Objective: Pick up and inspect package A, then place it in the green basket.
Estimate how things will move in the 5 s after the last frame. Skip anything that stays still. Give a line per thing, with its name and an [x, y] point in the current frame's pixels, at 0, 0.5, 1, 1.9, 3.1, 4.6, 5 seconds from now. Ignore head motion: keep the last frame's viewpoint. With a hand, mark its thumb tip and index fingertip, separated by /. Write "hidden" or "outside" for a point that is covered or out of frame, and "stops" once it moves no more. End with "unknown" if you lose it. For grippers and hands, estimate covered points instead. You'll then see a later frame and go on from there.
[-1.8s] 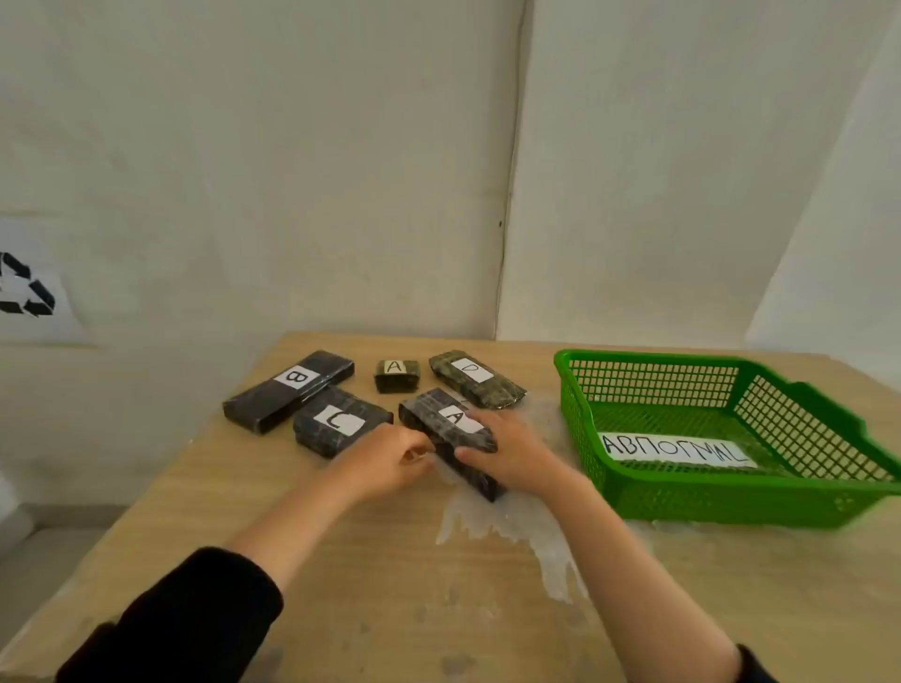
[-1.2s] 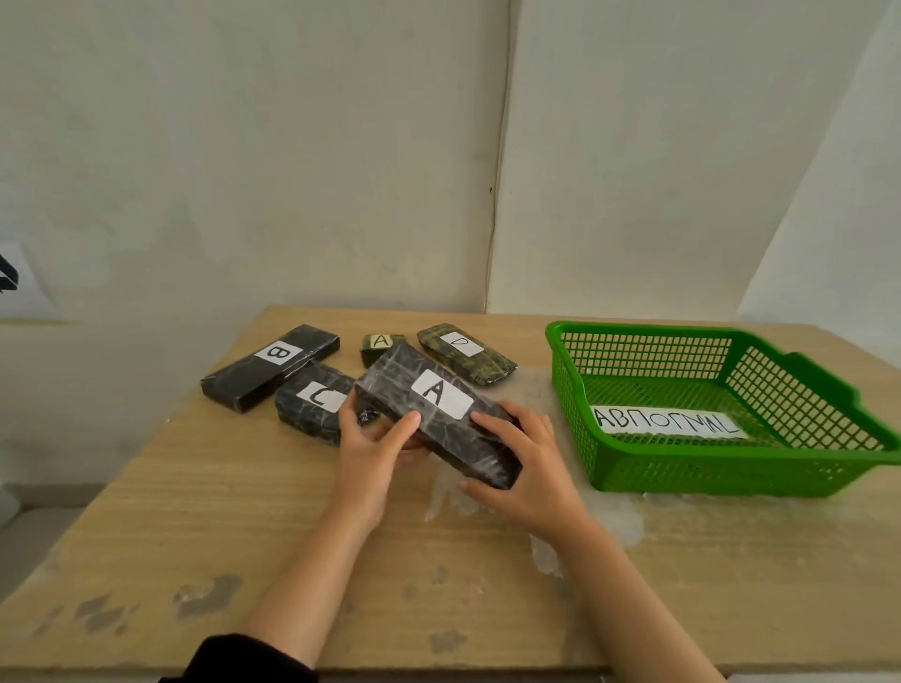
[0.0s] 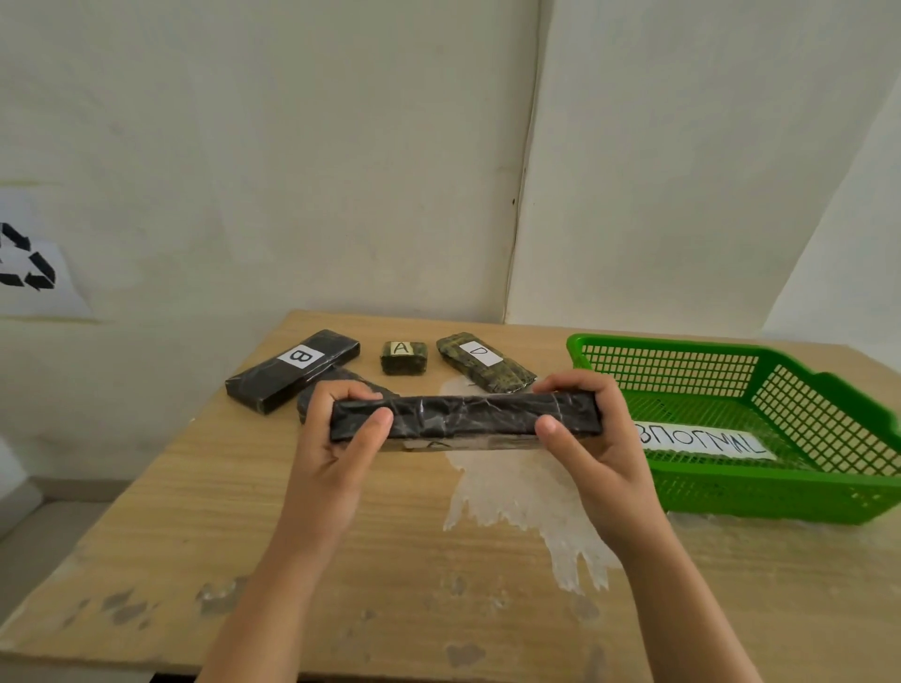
long black wrapped package labeled A: [465, 421] [477, 439] [480, 424] [443, 403] [447, 397] [437, 384] [425, 398]
left hand: [395, 415]/[387, 403] [429, 431]/[401, 426] [443, 410]/[403, 397] [405, 389]/[368, 371] [424, 409]/[418, 359] [408, 364]/[430, 355] [318, 380]/[367, 352]
right hand: [535, 426]/[543, 385] [539, 431]/[558, 422] [546, 404]/[558, 385] [516, 389]/[521, 377] [507, 402]/[517, 368] [501, 373]/[487, 362] [480, 394]/[494, 391]

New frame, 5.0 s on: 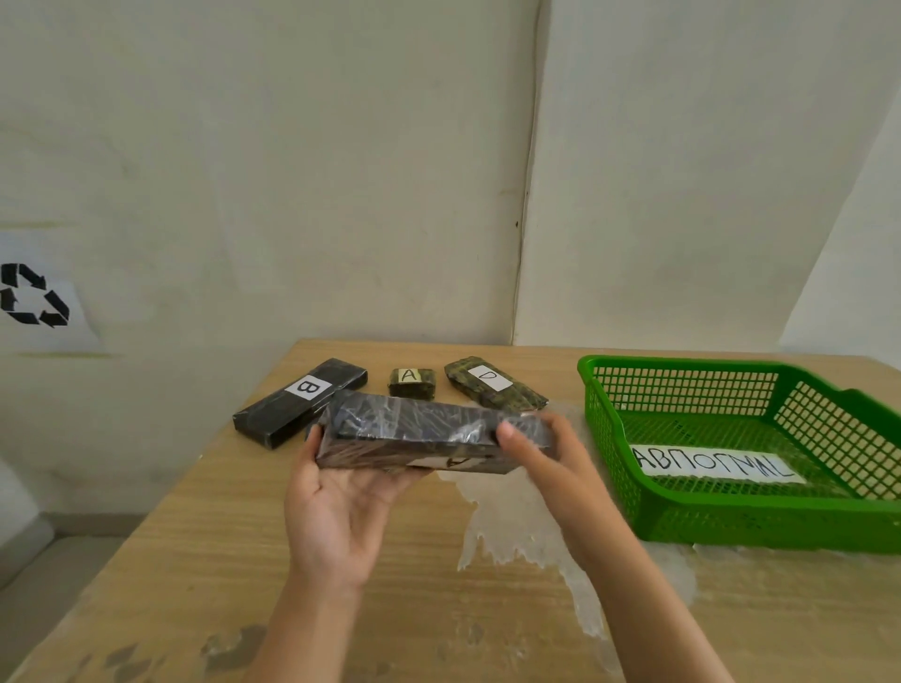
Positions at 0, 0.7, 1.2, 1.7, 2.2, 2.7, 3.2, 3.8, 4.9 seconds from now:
long black wrapped package labeled A: [434, 434] [449, 443] [427, 449] [447, 470] [458, 463] [468, 458] [484, 432] [463, 437] [472, 404]
left hand: [323, 420]/[373, 389] [419, 445]/[378, 433] [398, 444]/[356, 430] [391, 441]/[346, 397] [435, 471]/[387, 417] [441, 482]/[414, 422] [491, 458]/[479, 409] [425, 419]/[453, 425] [411, 419]/[398, 389]
right hand: [490, 429]/[505, 421] [492, 435]/[514, 407] [510, 434]/[504, 421] [505, 435]/[519, 398] [503, 471]/[529, 380] [509, 476]/[541, 374] [498, 445]/[505, 373] [500, 442]/[498, 390] [549, 417]/[522, 402]

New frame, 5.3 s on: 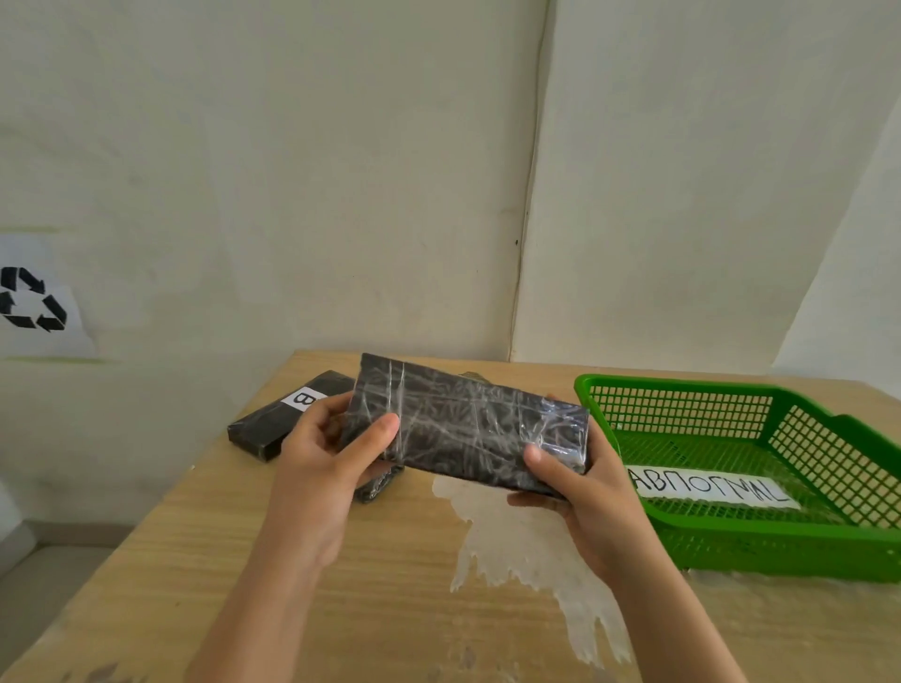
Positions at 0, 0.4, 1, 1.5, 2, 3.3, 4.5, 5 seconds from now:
long black wrapped package labeled A: [467, 425] [459, 454] [440, 459] [427, 452] [441, 465] [460, 472] [687, 423] [657, 441]
left hand: [398, 427]/[375, 396] [420, 443]/[394, 422] [436, 432]/[345, 389] [440, 443]/[422, 403] [315, 433]/[368, 430] [398, 475]/[391, 430] [599, 370]/[573, 381] [601, 390]/[581, 388]
right hand: [528, 454]/[534, 409] [503, 469]/[528, 412] [506, 428]/[506, 425] [488, 446]/[455, 447] [491, 456]/[514, 423] [538, 490]/[539, 448] [729, 407]/[732, 415] [681, 429]/[715, 425]

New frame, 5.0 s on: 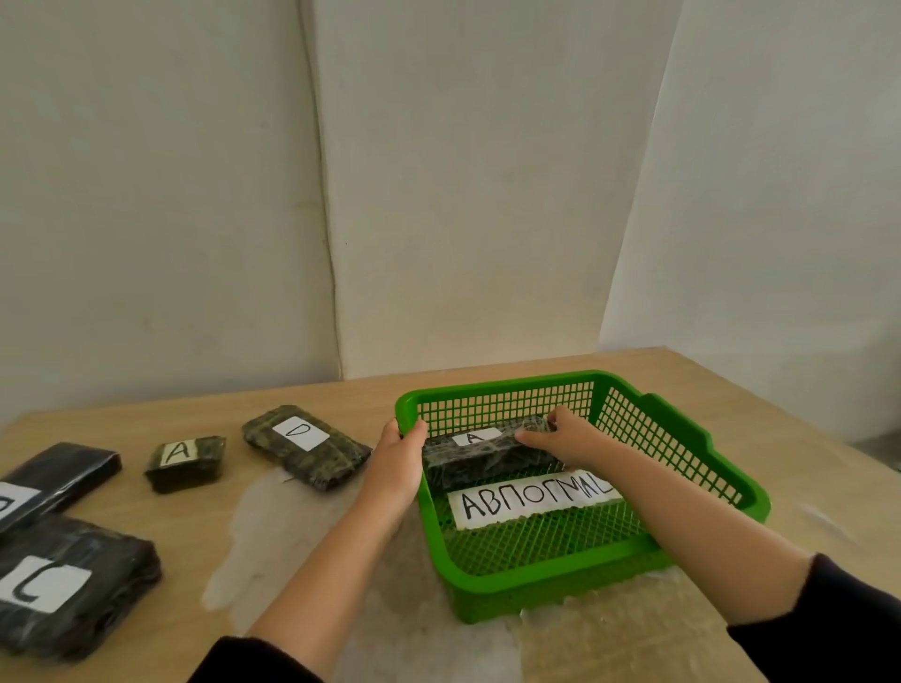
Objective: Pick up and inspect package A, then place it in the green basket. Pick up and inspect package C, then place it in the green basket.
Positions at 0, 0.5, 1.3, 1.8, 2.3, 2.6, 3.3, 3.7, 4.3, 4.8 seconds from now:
long black wrapped package labeled A: [493, 452] [490, 455] [492, 471] stops
short black wrapped package labeled C: [63, 586] [63, 586] [66, 596] [157, 595] [183, 590] [175, 615] [184, 610] [221, 622] [209, 588] [211, 602]
left hand: [420, 414]/[404, 410] [410, 394]/[410, 415] [106, 585]/[46, 541] [128, 587]/[102, 509] [188, 588]/[172, 539] [193, 627]/[184, 539] [167, 614]/[185, 565] [204, 647]/[216, 564] [178, 589]/[202, 537] [184, 593]/[173, 539]
right hand: [514, 435]/[548, 421] [518, 435]/[548, 450] [192, 605]/[206, 567] [197, 606]/[217, 554] [176, 624]/[217, 515] [188, 627]/[208, 558] [210, 651]/[241, 544] [216, 620]/[241, 554] [243, 588]/[249, 527] [220, 621]/[261, 536]

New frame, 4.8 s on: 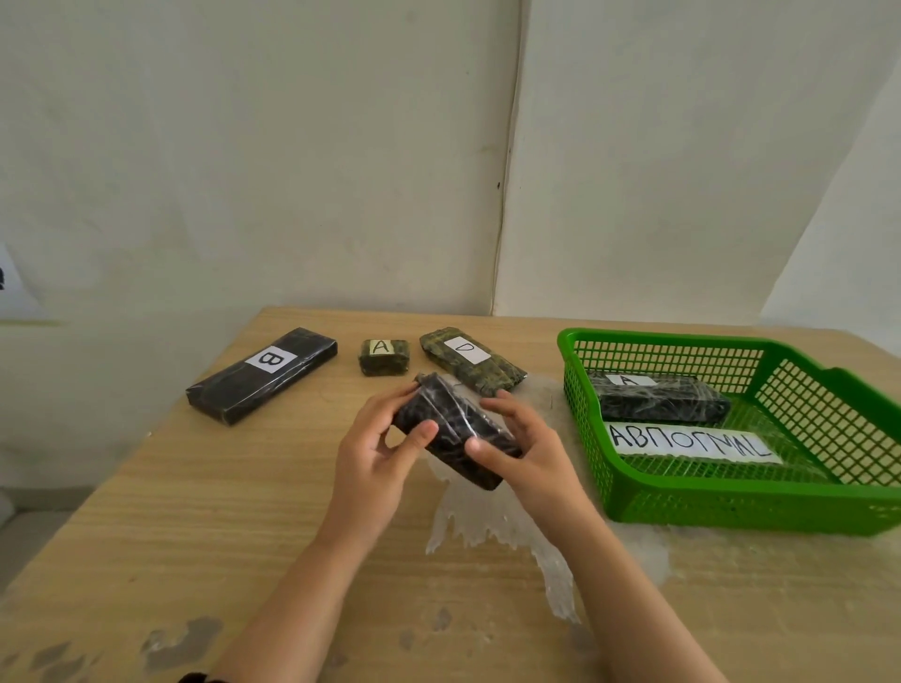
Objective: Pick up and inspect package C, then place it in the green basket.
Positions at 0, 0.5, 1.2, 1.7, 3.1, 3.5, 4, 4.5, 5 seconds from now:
short black wrapped package labeled C: [458, 431] [448, 434] [460, 423] [452, 425] [476, 444] [511, 353] [695, 338] [675, 436] [670, 457]
left hand: [441, 421]/[429, 386] [412, 410]/[413, 403] [431, 415]/[439, 398] [430, 417]/[443, 406] [447, 435]/[432, 406] [494, 365]/[475, 333] [575, 385]/[570, 359] [595, 381]/[582, 367] [591, 383]/[568, 366]
right hand: [461, 446]/[473, 404] [459, 439]/[468, 410] [490, 420]/[481, 390] [489, 414]/[487, 378] [494, 404]/[494, 391] [532, 398]/[530, 358] [730, 328]/[740, 313] [686, 407]/[695, 403] [665, 430]/[675, 433]

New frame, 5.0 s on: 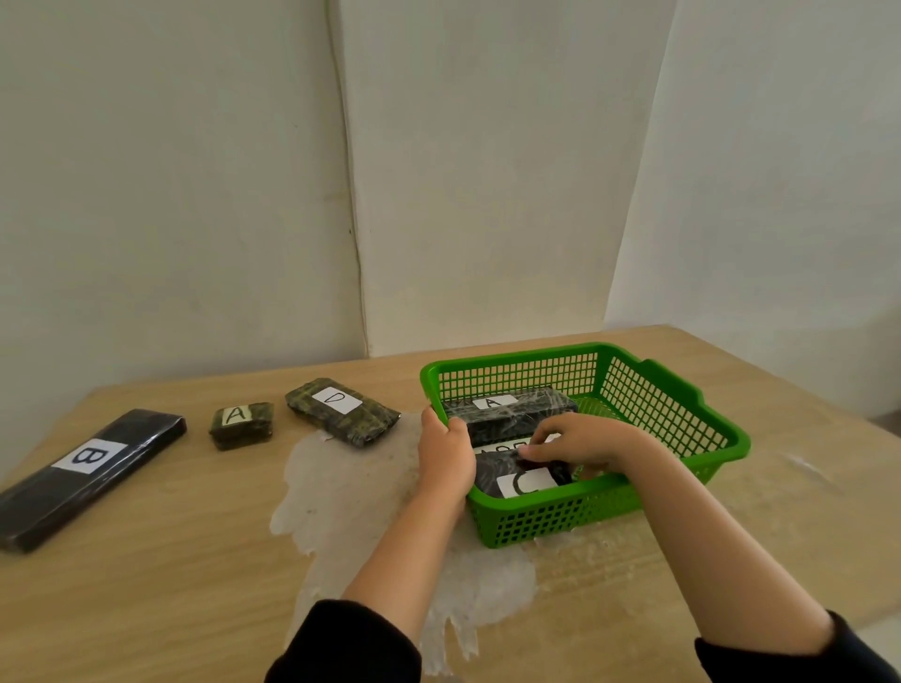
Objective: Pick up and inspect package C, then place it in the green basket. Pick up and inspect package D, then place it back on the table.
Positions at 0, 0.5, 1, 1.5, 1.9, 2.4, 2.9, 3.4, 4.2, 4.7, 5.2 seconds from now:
green camouflage package labeled D: [342, 411] [342, 411] [342, 411] [339, 414] [283, 450] [289, 480] [285, 488] [261, 487] [291, 482] [294, 462] [278, 484]
left hand: [448, 417]/[429, 402] [454, 393]/[453, 413] [220, 456]/[215, 451] [231, 449]/[224, 434] [207, 425]/[218, 414] [244, 501]/[239, 461] [237, 482]/[222, 465] [237, 478]/[210, 473] [220, 468]/[238, 476] [226, 486]/[241, 466] [242, 498]/[268, 461]
right hand: [519, 449]/[532, 448] [499, 430]/[540, 426] [304, 385]/[334, 369] [323, 425]/[366, 415] [294, 492]/[329, 425] [343, 482]/[369, 425] [346, 475]/[351, 449] [313, 485]/[319, 458] [339, 477]/[347, 459] [340, 482]/[345, 431] [340, 471]/[323, 434]

